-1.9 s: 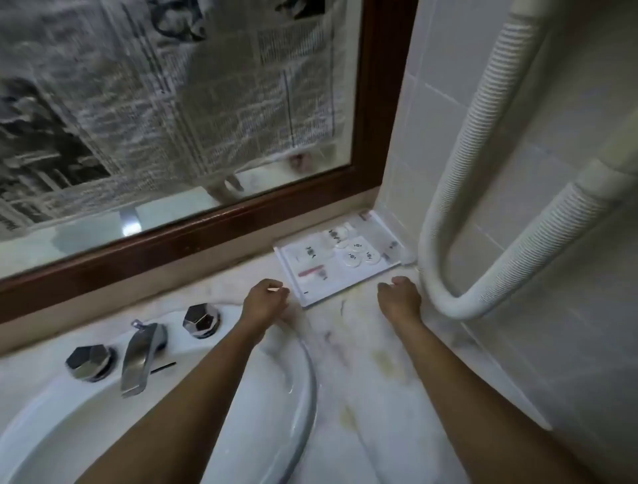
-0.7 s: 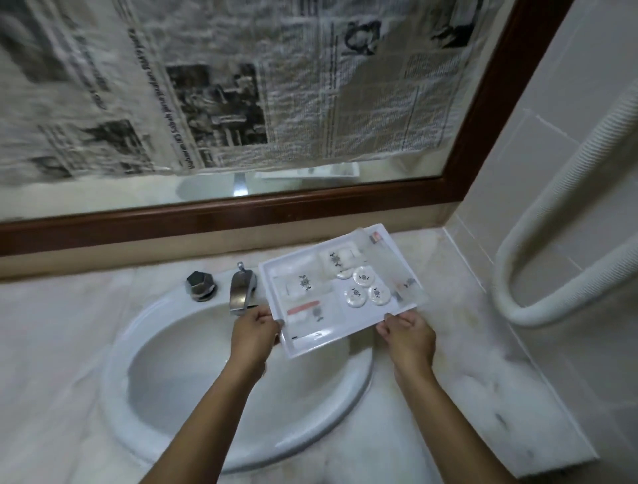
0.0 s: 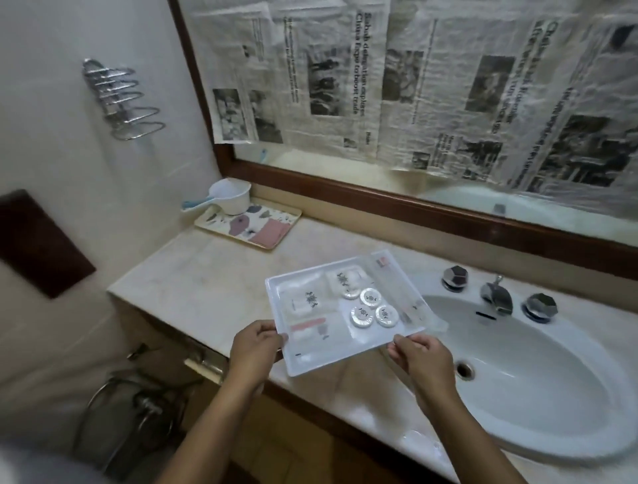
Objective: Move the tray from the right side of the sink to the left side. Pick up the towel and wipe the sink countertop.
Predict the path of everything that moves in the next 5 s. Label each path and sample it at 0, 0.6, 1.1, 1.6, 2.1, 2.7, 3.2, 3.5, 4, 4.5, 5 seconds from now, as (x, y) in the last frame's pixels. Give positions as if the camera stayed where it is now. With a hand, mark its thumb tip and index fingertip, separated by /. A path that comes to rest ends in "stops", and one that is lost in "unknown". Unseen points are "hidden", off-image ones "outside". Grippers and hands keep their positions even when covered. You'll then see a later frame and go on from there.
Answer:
white tray of toiletries: (344, 309) (225, 271) (177, 261) (167, 266) (166, 263) (170, 263) (170, 263) (170, 263) (170, 263) hidden hidden
pink towel: (270, 233) (270, 233) (270, 233) (270, 233) (270, 233) (268, 230) (269, 215) (298, 235) (402, 337) (559, 435) outside
left hand: (281, 340)/(284, 331) (173, 316)/(173, 310) (139, 297)/(138, 294) (144, 296)/(139, 297) (139, 288)/(124, 285) (143, 266)/(147, 256) (239, 206)/(238, 198) (283, 209)/(285, 210) (397, 308)/(392, 303) (511, 360)/(501, 364) outside
right hand: (396, 339)/(399, 344) (275, 274)/(279, 273) (230, 250)/(231, 244) (212, 252)/(214, 246) (225, 245)/(224, 241) (269, 236)/(267, 239) (270, 182)/(269, 188) (299, 192)/(296, 192) (439, 311)/(445, 323) outside/(636, 435) outside

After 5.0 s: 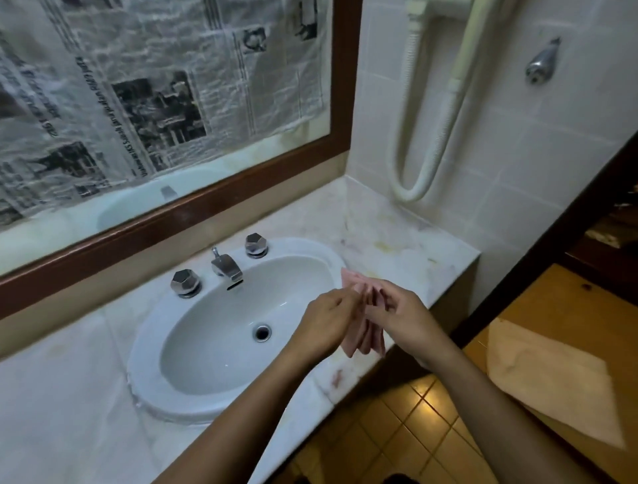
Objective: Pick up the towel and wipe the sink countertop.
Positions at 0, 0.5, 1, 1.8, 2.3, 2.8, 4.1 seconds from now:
pink towel: (363, 315) (423, 260) (411, 268) (403, 251) (367, 239) (338, 235) (335, 228)
left hand: (358, 285)/(370, 308) (346, 283)/(340, 275) (346, 281)/(328, 281) (345, 284)/(331, 271) stops
right hand: (365, 306)/(354, 280) (433, 251)/(419, 246) (401, 285)/(396, 261) (417, 270)/(393, 249) (380, 255)/(358, 241) (342, 242)/(326, 234) (338, 237)/(326, 225)

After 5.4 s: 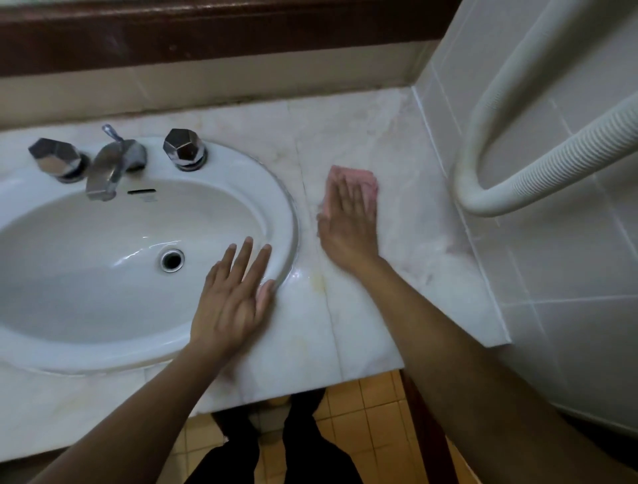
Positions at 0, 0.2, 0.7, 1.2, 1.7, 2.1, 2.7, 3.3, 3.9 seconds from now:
pink towel: (350, 196) (353, 282) (342, 304) (357, 242) (389, 200) (481, 311) (249, 386) (140, 403) (197, 383)
left hand: (265, 282)/(260, 250) (265, 282)/(260, 250) (265, 282)/(260, 250) (265, 282)/(262, 250) (266, 282)/(262, 250) (266, 282)/(262, 249) (184, 330)/(192, 295) (127, 338)/(133, 304) (122, 341)/(134, 301)
right hand: (326, 214)/(340, 179) (352, 317)/(336, 273) (325, 346)/(326, 298) (332, 270)/(345, 228) (356, 213)/(380, 183) (457, 338)/(466, 295) (237, 422)/(238, 369) (96, 453)/(122, 395) (155, 409)/(193, 359)

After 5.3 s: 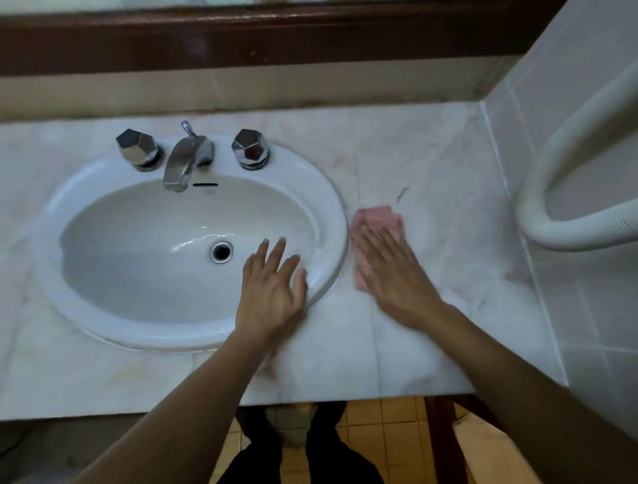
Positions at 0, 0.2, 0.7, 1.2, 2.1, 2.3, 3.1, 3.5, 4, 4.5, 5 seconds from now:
pink towel: (377, 237) (453, 198) (403, 328) (172, 375) outside outside outside outside outside outside outside
left hand: (297, 273)/(294, 263) (295, 274)/(295, 274) (283, 283)/(280, 282) (135, 353)/(146, 318) outside outside outside outside outside outside outside
right hand: (367, 266)/(363, 233) (430, 214)/(443, 188) (395, 367)/(389, 320) (159, 435)/(148, 383) outside (4, 416)/outside outside outside outside outside outside

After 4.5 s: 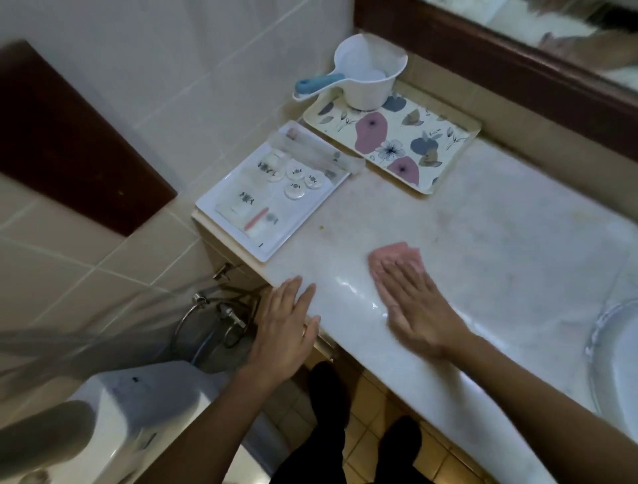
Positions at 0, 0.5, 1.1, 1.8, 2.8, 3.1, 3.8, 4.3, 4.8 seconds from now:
pink towel: (397, 268) (374, 199) (381, 271) (488, 375) (510, 308) (428, 302) (593, 285) (521, 182) (543, 207)
left hand: (316, 314)/(312, 283) (248, 260)/(254, 256) (244, 263)/(247, 253) (356, 323)/(350, 286) (360, 322)/(353, 283) (353, 298)/(350, 279) (411, 237)/(406, 214) stops
right hand: (394, 307)/(385, 270) (354, 221)/(359, 192) (373, 307)/(364, 273) (460, 403)/(469, 360) (471, 316)/(494, 283) (418, 327)/(407, 293) (568, 282)/(593, 266) (500, 179)/(517, 162) (520, 213)/(529, 194)

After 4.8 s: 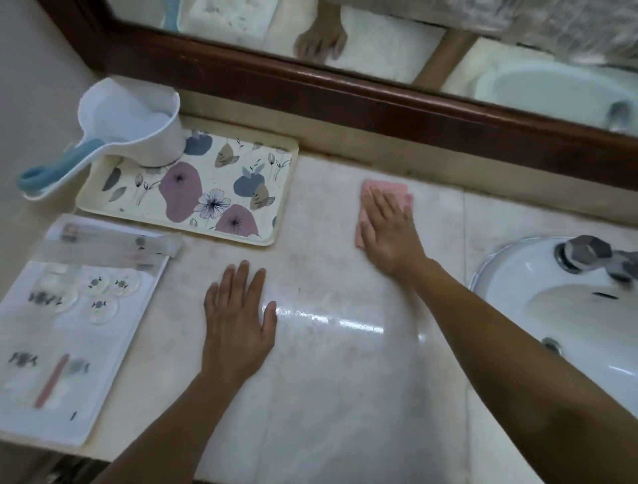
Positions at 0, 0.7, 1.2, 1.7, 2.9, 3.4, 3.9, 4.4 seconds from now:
pink towel: (384, 209) (467, 225) (310, 224) (484, 233) (224, 382) (363, 434) outside outside
left hand: (268, 304)/(256, 273) (267, 304)/(254, 273) (268, 304)/(258, 273) (268, 305)/(256, 275) (157, 462)/(148, 421) (253, 476)/(225, 431) outside/(387, 463) outside/(393, 469)
right hand: (367, 223)/(369, 198) (445, 223)/(474, 214) (295, 253)/(294, 218) (457, 238)/(485, 227) (246, 424)/(215, 391) outside/(332, 443) outside outside

